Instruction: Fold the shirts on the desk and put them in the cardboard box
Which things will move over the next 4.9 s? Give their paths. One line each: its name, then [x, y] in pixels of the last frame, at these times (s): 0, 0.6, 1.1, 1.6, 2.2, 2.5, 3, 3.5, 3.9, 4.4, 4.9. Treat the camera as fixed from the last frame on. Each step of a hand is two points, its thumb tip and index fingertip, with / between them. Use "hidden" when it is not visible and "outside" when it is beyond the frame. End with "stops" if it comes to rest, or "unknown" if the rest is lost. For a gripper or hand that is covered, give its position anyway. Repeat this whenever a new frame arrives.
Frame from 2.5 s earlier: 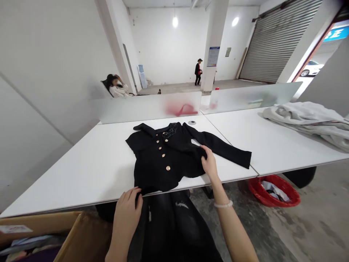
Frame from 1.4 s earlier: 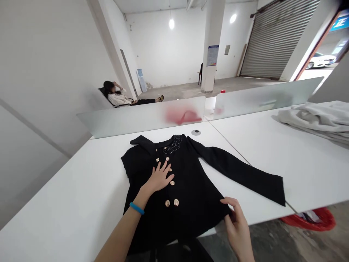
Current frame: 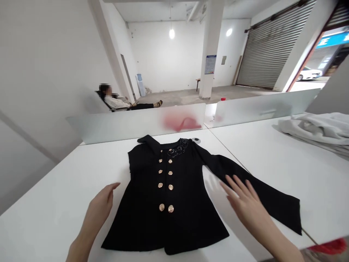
black jacket with gold buttons: [166, 191] [175, 194] [177, 192] [174, 195] [169, 195] [169, 194] [169, 194] [169, 193] [169, 194] [171, 194] [169, 195]
left hand: [117, 191]/[122, 184] [132, 217]/[148, 198] [180, 229]/[190, 239] [193, 252]/[199, 250] [118, 243]/[115, 231] [115, 213]/[113, 202] [155, 163]/[149, 157] [149, 155]/[147, 159] [154, 160]/[154, 162] [149, 164]/[145, 159] [147, 164]/[143, 159]
right hand: [229, 197]/[219, 184] [168, 188]/[162, 180] [169, 187]/[164, 182] [170, 188]/[165, 180] [171, 186]/[165, 181] [169, 188]/[165, 181] [172, 197]/[164, 183] [173, 190]/[166, 181] [179, 175]/[173, 170] [170, 156]/[166, 154] [155, 146]/[155, 147]

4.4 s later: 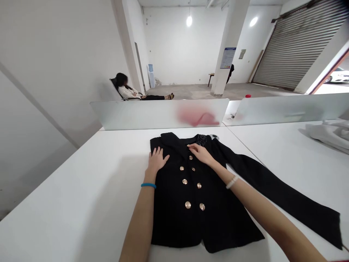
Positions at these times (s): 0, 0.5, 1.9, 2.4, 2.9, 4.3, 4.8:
black jacket with gold buttons: [192, 186] [191, 188] [184, 180] [186, 179] [202, 184] [191, 184] [188, 187]
left hand: [169, 156]/[163, 150] [167, 155]/[162, 150] [166, 155]/[161, 149] [172, 151]/[171, 146] [220, 174]/[217, 164] [216, 181]/[216, 181] [227, 222]/[231, 217]
right hand: [191, 149]/[187, 147] [177, 138]/[176, 139] unknown

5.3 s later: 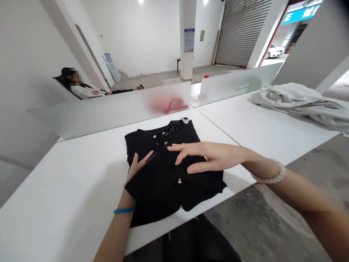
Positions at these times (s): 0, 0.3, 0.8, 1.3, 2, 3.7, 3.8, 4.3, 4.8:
black jacket with gold buttons: [170, 169] [168, 167] [167, 168] [169, 167] [174, 178] [173, 171] stops
right hand: [190, 167]/[178, 164] [181, 143]/[178, 139] [177, 145]/[178, 137] [186, 149]/[184, 142] [230, 212]/[215, 196] unknown

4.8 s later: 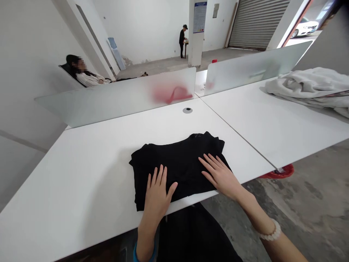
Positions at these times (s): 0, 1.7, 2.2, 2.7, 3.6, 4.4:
black jacket with gold buttons: [179, 169] [157, 180] [150, 180] [150, 187] outside outside
left hand: [174, 183]/[165, 166] [160, 210]/[167, 195] [129, 206]/[125, 192] [139, 214]/[129, 200] outside outside
right hand: [204, 173]/[199, 159] [167, 207]/[154, 190] [145, 215]/[142, 197] [166, 184]/[157, 182] outside/[104, 241] outside

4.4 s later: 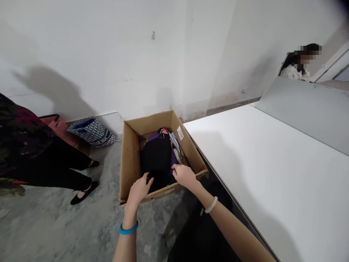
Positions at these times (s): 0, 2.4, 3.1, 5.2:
left hand: [152, 177]/[149, 172] [151, 163]/[158, 168] [160, 164]/[161, 166] unknown

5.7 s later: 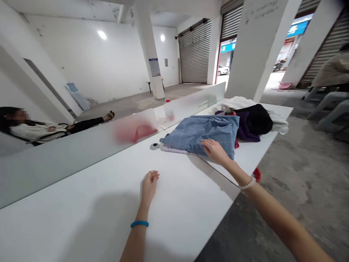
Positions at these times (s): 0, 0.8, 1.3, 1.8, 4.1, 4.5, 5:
blue checked garment: [203, 134] [194, 115] [124, 212] outside [118, 208] [118, 208] [112, 212]
right hand: [204, 148]/[199, 145] [191, 96]/[194, 101] [141, 138]/[143, 140] [95, 225]/[102, 213] [160, 156]/[158, 151] [164, 167]/[165, 163] [155, 155]/[155, 156]

